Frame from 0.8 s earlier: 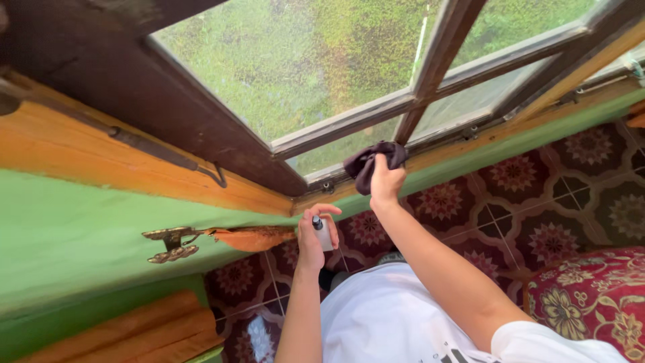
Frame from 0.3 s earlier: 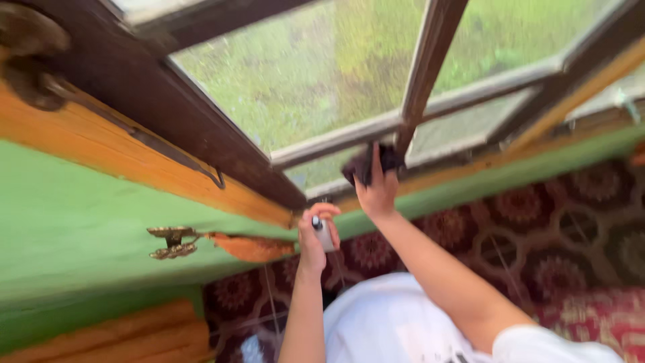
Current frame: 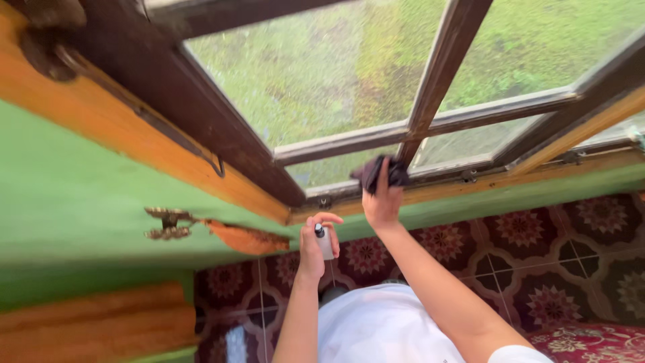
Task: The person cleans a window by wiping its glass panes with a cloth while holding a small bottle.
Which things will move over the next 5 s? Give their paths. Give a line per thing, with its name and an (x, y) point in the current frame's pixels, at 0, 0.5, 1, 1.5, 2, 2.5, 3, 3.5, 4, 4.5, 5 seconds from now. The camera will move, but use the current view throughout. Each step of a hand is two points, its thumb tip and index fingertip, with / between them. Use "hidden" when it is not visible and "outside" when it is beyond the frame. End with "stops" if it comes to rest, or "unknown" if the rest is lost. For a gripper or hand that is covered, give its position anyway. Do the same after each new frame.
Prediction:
dark brown cloth: (381, 173) (380, 174) (376, 185) (382, 179) (380, 184) (383, 178) (384, 169) (385, 170) (375, 190) (383, 185) (384, 180)
small clear spray bottle: (324, 242) (315, 247) (299, 243) (296, 243) (297, 244) (296, 243) (297, 243) (297, 242) (285, 249) (282, 253) (275, 255)
left hand: (309, 217)/(340, 222) (301, 222)/(332, 228) (287, 216)/(318, 226) (283, 218)/(311, 231) (286, 218)/(313, 233) (282, 217)/(309, 231) (284, 217)/(310, 232) (285, 216)/(311, 232) (273, 223)/(299, 238) (270, 228)/(295, 243) (262, 229)/(289, 243)
right hand: (364, 182)/(381, 157) (364, 184)/(381, 162) (357, 198)/(383, 175) (369, 181)/(385, 167) (369, 188)/(375, 170) (370, 179)/(374, 164) (362, 174)/(371, 162) (371, 168)/(376, 159) (363, 192)/(370, 178) (368, 188)/(375, 174) (372, 176)/(393, 172)

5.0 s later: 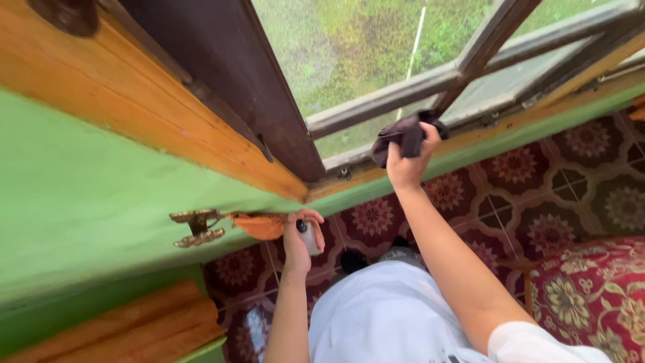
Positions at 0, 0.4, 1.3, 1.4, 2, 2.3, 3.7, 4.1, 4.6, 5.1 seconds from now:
dark brown cloth: (407, 135) (387, 153) (390, 144) (400, 137) (399, 139) (388, 145) (407, 133) (399, 130) (388, 143) (390, 158)
small clear spray bottle: (308, 237) (310, 233) (370, 197) (371, 199) (338, 214) (335, 214) (333, 212) (335, 213) stops
left hand: (288, 212)/(319, 222) (292, 208)/(321, 219) (351, 163)/(377, 150) (352, 166)/(380, 151) (315, 187)/(352, 186) (312, 187)/(350, 186) (311, 184)/(352, 189) (313, 183)/(353, 191) stops
right hand: (393, 134)/(417, 125) (376, 159)/(387, 146) (381, 155)/(391, 140) (395, 139)/(405, 129) (392, 140)/(410, 130) (382, 148)/(392, 143) (405, 135)/(421, 121) (397, 133)/(412, 119) (388, 150)/(402, 130) (389, 164)/(400, 145)

